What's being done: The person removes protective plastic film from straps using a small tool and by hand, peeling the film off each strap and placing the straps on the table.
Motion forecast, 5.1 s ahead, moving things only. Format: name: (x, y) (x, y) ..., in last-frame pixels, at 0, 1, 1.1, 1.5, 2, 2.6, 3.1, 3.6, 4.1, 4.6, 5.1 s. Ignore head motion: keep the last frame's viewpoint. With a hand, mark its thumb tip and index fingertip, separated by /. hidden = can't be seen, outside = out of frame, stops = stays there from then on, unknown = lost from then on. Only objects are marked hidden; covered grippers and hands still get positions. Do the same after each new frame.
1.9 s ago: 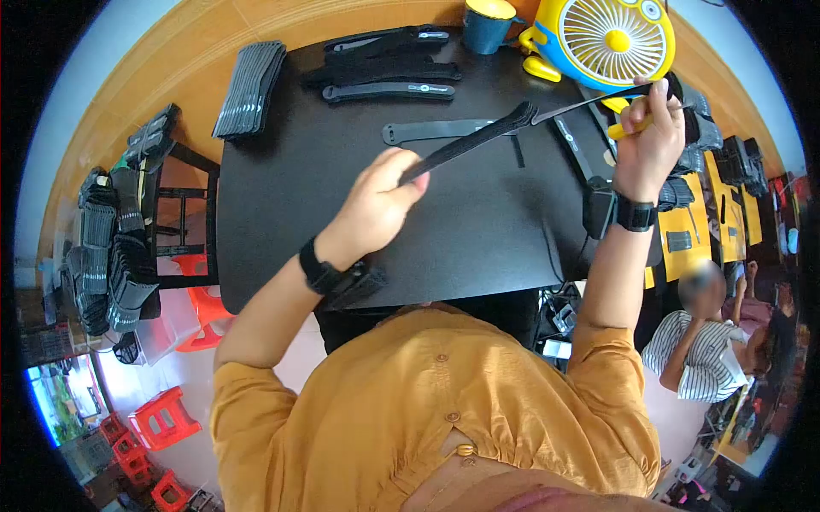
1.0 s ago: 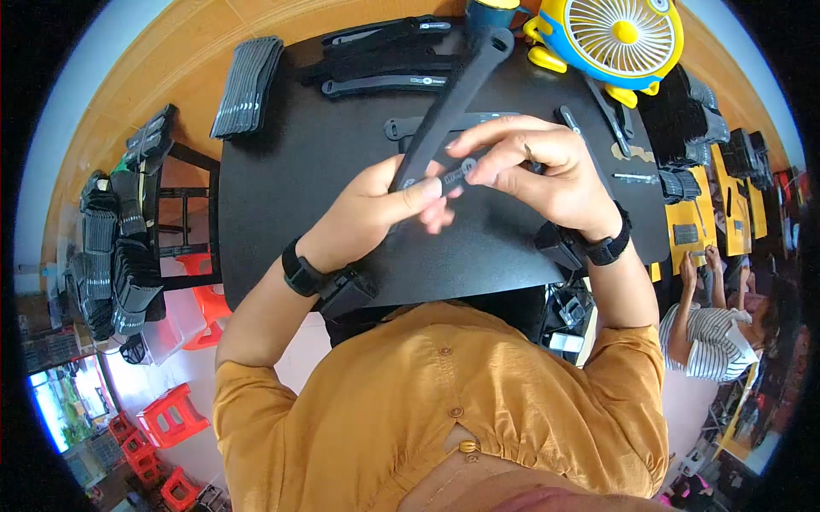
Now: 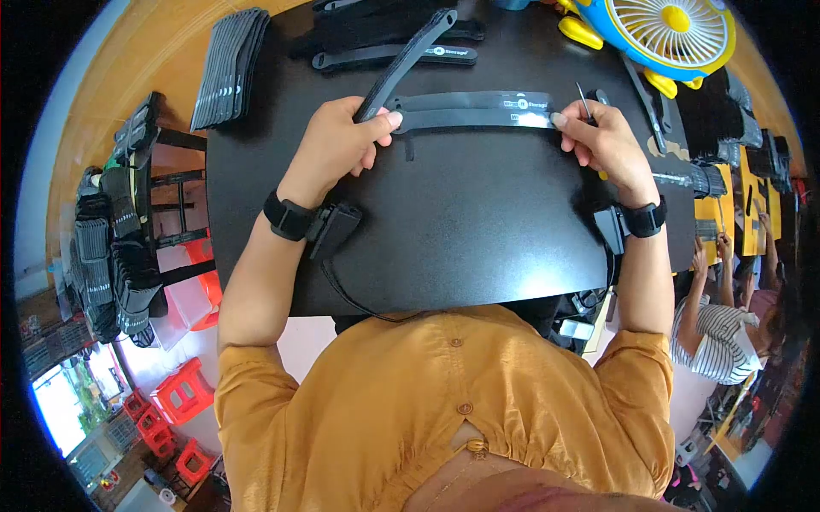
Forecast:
bundle of black straps: (386, 86) (388, 82) (389, 82) (390, 84) (393, 80) (384, 71) (481, 82) (355, 43) (366, 67) (356, 78) (359, 76)
small yellow-handled screwdriver: (592, 125) (588, 121) (588, 120) (587, 119) (585, 120) (601, 123) (531, 92) (487, 124) (470, 146) stops
left hand: (398, 118)/(387, 127) (401, 113)/(382, 122) (401, 114)/(381, 123) (402, 113)/(381, 122) (403, 113)/(382, 120) (395, 98)/(381, 114) (479, 130)/(487, 146) (371, 88)/(412, 84) (363, 88)/(410, 84) (371, 92)/(406, 92) (377, 91)/(413, 92)
right hand: (555, 118)/(564, 130) (553, 110)/(559, 123) (554, 109)/(558, 122) (552, 109)/(557, 122) (552, 109)/(559, 121) (575, 100)/(569, 105) (476, 79)/(472, 83) (472, 111)/(463, 110) (445, 142)/(444, 134) (454, 135)/(439, 106) (457, 136)/(414, 96)

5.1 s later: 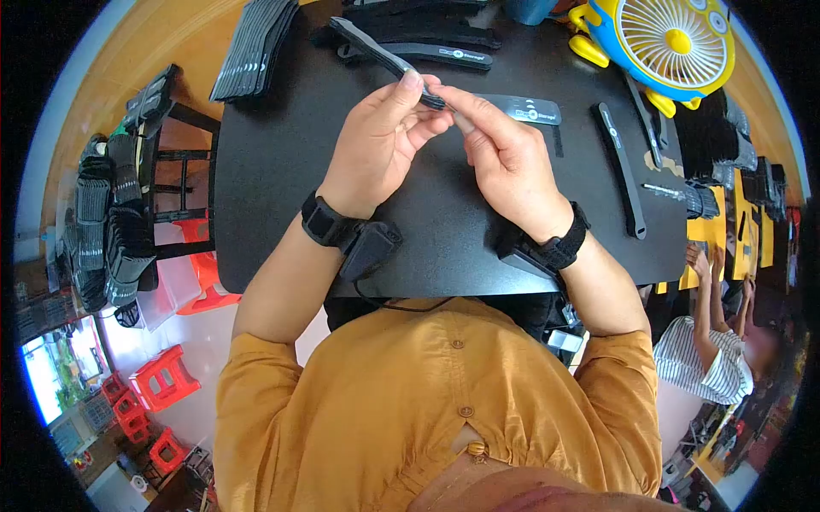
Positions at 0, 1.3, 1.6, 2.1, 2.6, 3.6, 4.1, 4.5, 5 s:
bundle of black straps: (389, 63) (438, 70) (425, 60) (428, 57) (425, 56) (452, 73) (430, 70) (484, 81) (483, 128)
black strap with white logo: hidden hidden hidden hidden hidden hidden hidden (498, 126) (469, 146)
small yellow-handled screwdriver: (480, 138) (511, 105) (497, 131) (486, 133) (489, 136) (523, 134) (521, 135) (553, 111) (525, 131)
left hand: (404, 78)/(436, 84) (450, 118)/(450, 147) (432, 104)/(441, 132) (419, 98)/(435, 127) (421, 99)/(434, 129) (446, 119)/(451, 158) (451, 126)/(447, 158) (502, 178)/(471, 187) (454, 154)/(475, 109)
right hand: (472, 128)/(438, 86) (502, 101)/(481, 68) (481, 119)/(460, 92) (485, 130)/(452, 101) (479, 129)/(455, 97) (470, 133)/(465, 98) (467, 128)/(461, 119) (520, 81)/(508, 87) (483, 111)/(471, 111)

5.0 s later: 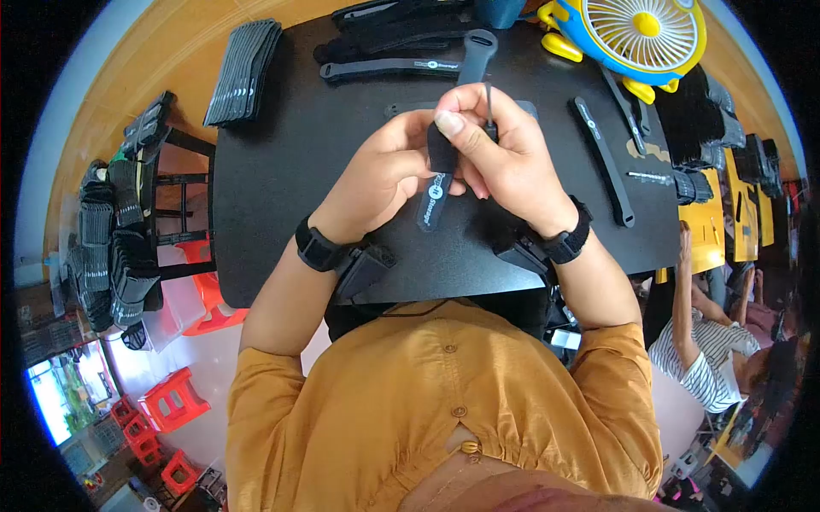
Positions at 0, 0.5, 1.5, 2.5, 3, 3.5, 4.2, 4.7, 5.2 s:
bundle of black straps: (456, 133) (408, 99) (424, 109) (394, 123) (369, 113) (330, 90) (372, 115) (367, 115) (369, 108)
black strap with white logo: (442, 151) (410, 79) (427, 89) (676, 50) (478, 116) (451, 115) (468, 131) (466, 129) (465, 125)
small yellow-handled screwdriver: (491, 131) (612, 411) outside (666, 84) (559, 135) (556, 130) (569, 128) stops
left hand: (429, 160)/(448, 116) (404, 135)/(425, 95) (415, 142)/(437, 102) (414, 116)/(423, 140) (391, 97)/(431, 106) (374, 78)/(380, 80) (400, 131)/(393, 133) (397, 127)/(384, 133) (397, 125)/(383, 131)
right hand: (448, 116)/(439, 117) (735, 474)/(718, 471) outside (690, 51)/(676, 38) (553, 81)/(525, 95) (517, 114)/(497, 115) (538, 126)/(540, 135) stops

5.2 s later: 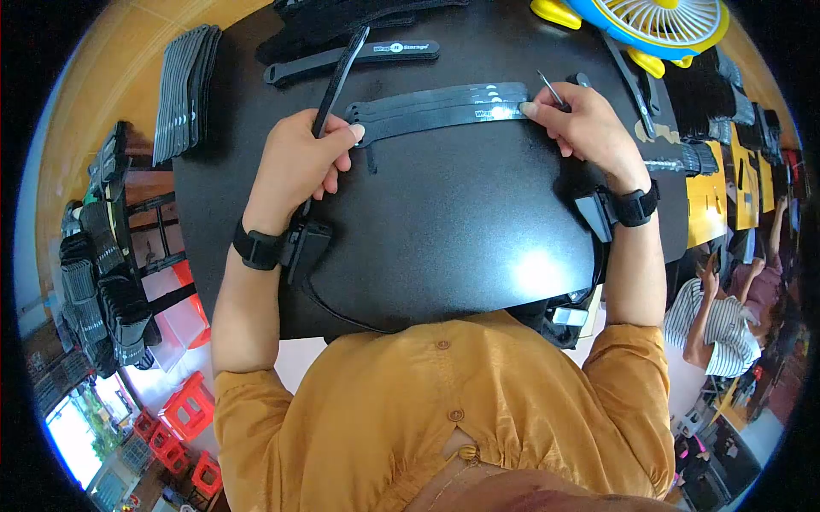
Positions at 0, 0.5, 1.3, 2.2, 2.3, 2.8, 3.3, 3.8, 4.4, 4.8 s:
bundle of black straps: (324, 113) (325, 112) (327, 111) (405, 89) (356, 73) (294, 93) (312, 98) (313, 98) (298, 112) (297, 121)
black strap with white logo: (442, 118) (440, 117) (443, 117) (409, 167) stops
small yellow-handled screwdriver: (565, 109) (567, 108) (560, 104) (491, 109) (466, 113) (428, 170) stops
right hand: (529, 108)/(536, 118) (529, 107)/(538, 116) (528, 107)/(538, 112) (456, 49)/(444, 73) (451, 69)/(437, 86) (396, 172)/(403, 165) (409, 170)/(410, 163) (412, 170)/(410, 164) (414, 158)/(385, 133) (405, 147)/(362, 121)

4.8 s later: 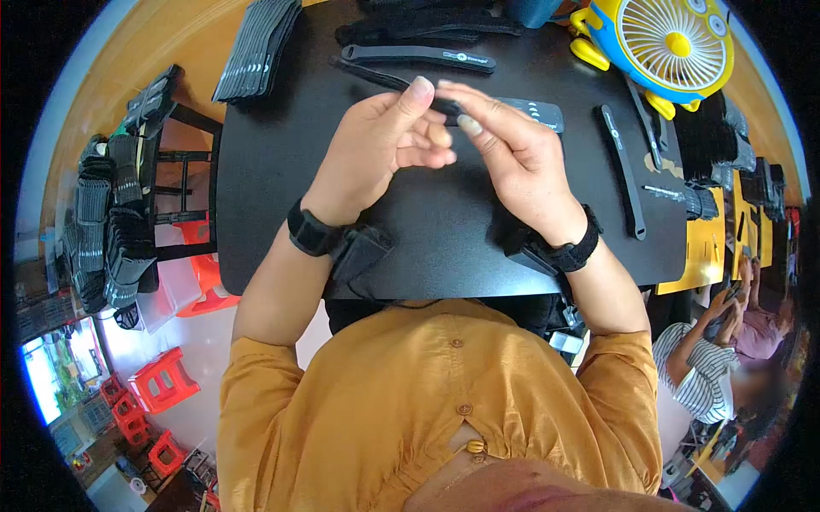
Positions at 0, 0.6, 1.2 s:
bundle of black straps: (392, 82) (417, 79) (462, 84)
small yellow-handled screwdriver: (493, 141) (493, 145) (568, 114)
left hand: (424, 88)/(441, 120) (444, 122)/(448, 149) (468, 166)/(458, 195)
right hand: (473, 125)/(448, 94) (473, 131)/(447, 102) (569, 65)/(539, 52)

